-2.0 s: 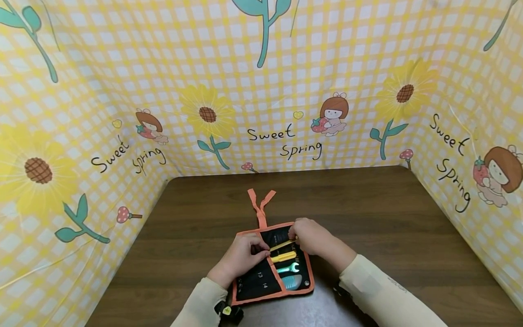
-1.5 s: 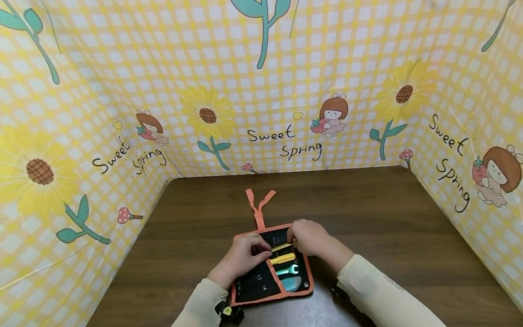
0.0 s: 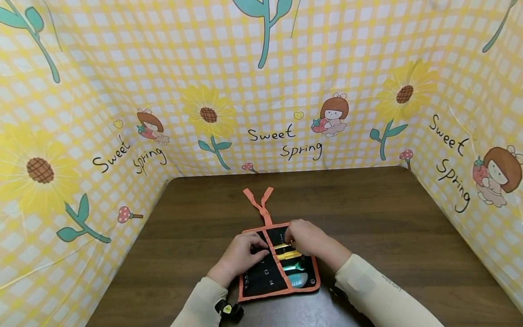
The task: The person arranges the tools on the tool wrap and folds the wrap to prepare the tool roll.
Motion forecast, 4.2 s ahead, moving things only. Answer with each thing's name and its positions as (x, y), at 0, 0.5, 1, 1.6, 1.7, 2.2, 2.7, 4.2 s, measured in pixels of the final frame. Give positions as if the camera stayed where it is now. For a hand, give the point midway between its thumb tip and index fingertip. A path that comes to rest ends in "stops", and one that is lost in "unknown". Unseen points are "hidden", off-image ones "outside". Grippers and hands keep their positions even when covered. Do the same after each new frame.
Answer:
right hand: (280, 244) (282, 242) (293, 234) (314, 234) (317, 234) (327, 246) (330, 253) (325, 241)

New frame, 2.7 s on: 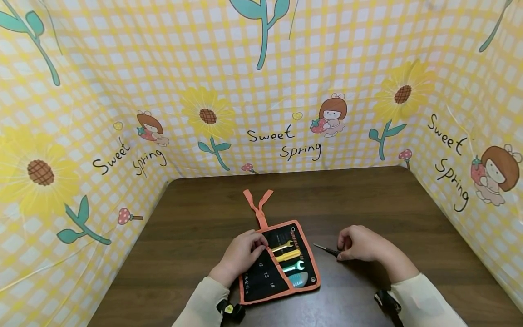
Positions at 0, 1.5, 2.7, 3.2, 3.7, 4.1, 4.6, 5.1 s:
small black screwdriver: (328, 250) (325, 236) (300, 232) (294, 236) (290, 238) (286, 239) (283, 240) (281, 241)
right hand: (329, 253) (325, 241) (299, 232) (292, 231) (288, 232) (283, 235) (279, 235) (276, 236)

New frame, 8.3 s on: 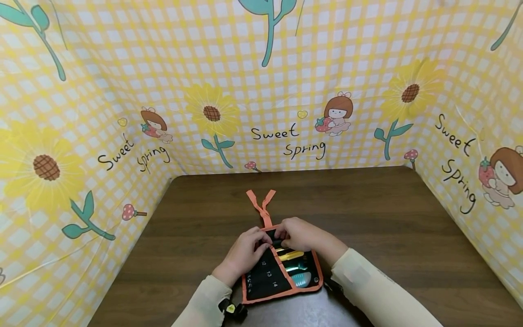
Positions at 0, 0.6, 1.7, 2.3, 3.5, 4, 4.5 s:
black tool wrap with orange trim: (281, 263) (281, 263) (286, 256) (293, 246) (298, 237) stops
left hand: (262, 243) (258, 250) (261, 260) (269, 250) (273, 241) (277, 251) (275, 259)
right hand: (270, 240) (287, 243) (305, 256) (313, 249) (318, 240) (312, 245) (316, 256)

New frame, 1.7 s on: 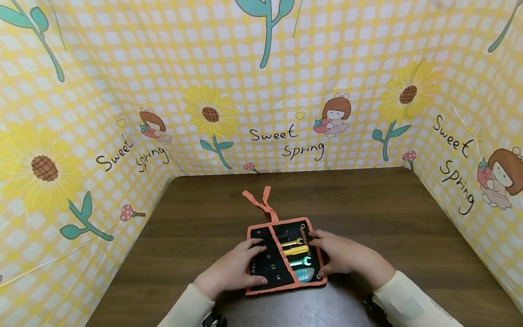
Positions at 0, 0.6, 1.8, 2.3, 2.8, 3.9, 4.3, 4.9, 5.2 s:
black tool wrap with orange trim: (284, 257) (291, 247) (296, 238) stops
left hand: (259, 261) (267, 251) (271, 241) (275, 251) (273, 259) (273, 247) (271, 247) stops
right hand: (303, 256) (311, 249) (316, 241) (310, 246) (314, 257) (317, 245) (315, 242) (313, 248) (312, 249)

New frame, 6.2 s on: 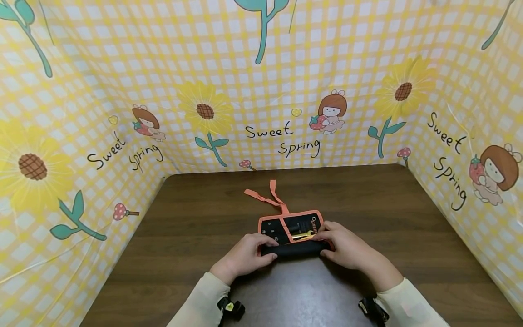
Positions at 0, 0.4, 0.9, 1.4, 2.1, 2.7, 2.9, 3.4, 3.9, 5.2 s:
black tool wrap with orange trim: (293, 236) (293, 236) (293, 237) (295, 244) stops
right hand: (306, 245) (305, 244) (305, 241) (306, 239) (309, 237) (309, 238) (307, 241) (310, 242) (308, 243) (310, 234)

